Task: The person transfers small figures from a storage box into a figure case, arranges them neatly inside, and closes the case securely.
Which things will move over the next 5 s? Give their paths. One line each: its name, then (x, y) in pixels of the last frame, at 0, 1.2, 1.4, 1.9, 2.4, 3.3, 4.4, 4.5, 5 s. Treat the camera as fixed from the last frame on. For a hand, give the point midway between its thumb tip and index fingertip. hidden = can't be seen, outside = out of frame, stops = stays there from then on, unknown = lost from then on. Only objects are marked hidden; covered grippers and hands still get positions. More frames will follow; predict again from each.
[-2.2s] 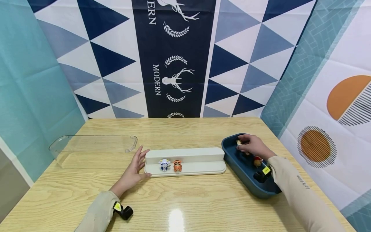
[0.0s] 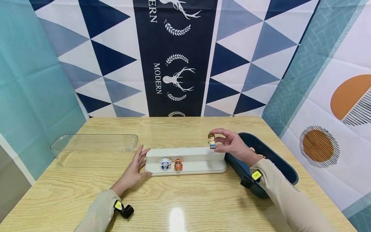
brown-haired boy figure in white shirt: (212, 141) (194, 158) (194, 159) (191, 161) stops
right hand: (219, 141) (200, 159) (199, 159) (197, 162) (196, 163) (196, 168) (198, 163) (198, 163) (200, 159)

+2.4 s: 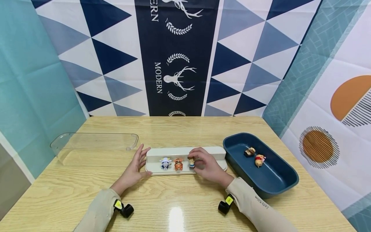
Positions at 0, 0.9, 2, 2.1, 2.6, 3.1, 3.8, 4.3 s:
right hand: (197, 163) (197, 168) (198, 163) (199, 163) (201, 159) (203, 159) (213, 157) (223, 152)

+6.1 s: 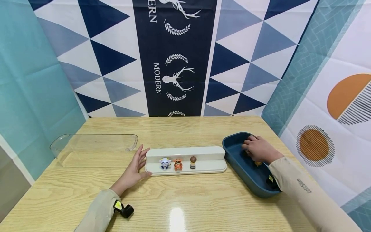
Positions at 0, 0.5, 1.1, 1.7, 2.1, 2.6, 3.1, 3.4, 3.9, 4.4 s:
dark brown figure: (248, 153) (248, 153) (248, 154) (248, 148) (247, 148) (244, 146) (242, 144) (239, 143) (232, 143) (225, 145)
right hand: (250, 151) (250, 153) (253, 154) (251, 150) (249, 148) (247, 143) (246, 140) (244, 139) (238, 139) (231, 141)

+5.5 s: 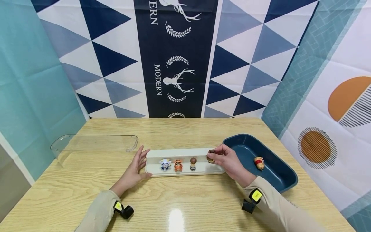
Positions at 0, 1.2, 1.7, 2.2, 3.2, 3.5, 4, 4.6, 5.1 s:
dark brown figure: (211, 157) (204, 164) stops
right hand: (217, 154) (209, 163) (209, 162) (209, 162) (211, 160) (211, 161) (214, 160) (218, 155) (225, 153)

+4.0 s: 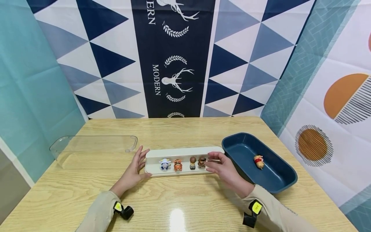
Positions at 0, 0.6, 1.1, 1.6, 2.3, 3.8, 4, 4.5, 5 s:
right hand: (213, 159) (217, 154) (224, 152) (234, 151) (249, 147) (263, 163) (261, 163) (261, 165) (259, 161)

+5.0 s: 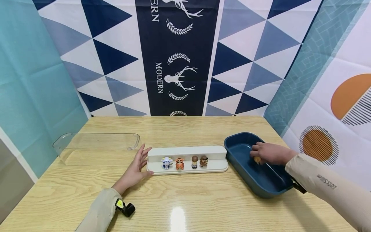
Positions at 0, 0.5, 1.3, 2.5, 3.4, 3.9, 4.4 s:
yellow bear figure in red shirt: (258, 159) (253, 148) (249, 139) (247, 138) (235, 144) (226, 149) (219, 155)
right hand: (262, 162) (256, 151) (253, 141) (253, 137) (242, 143) (232, 148) (224, 153)

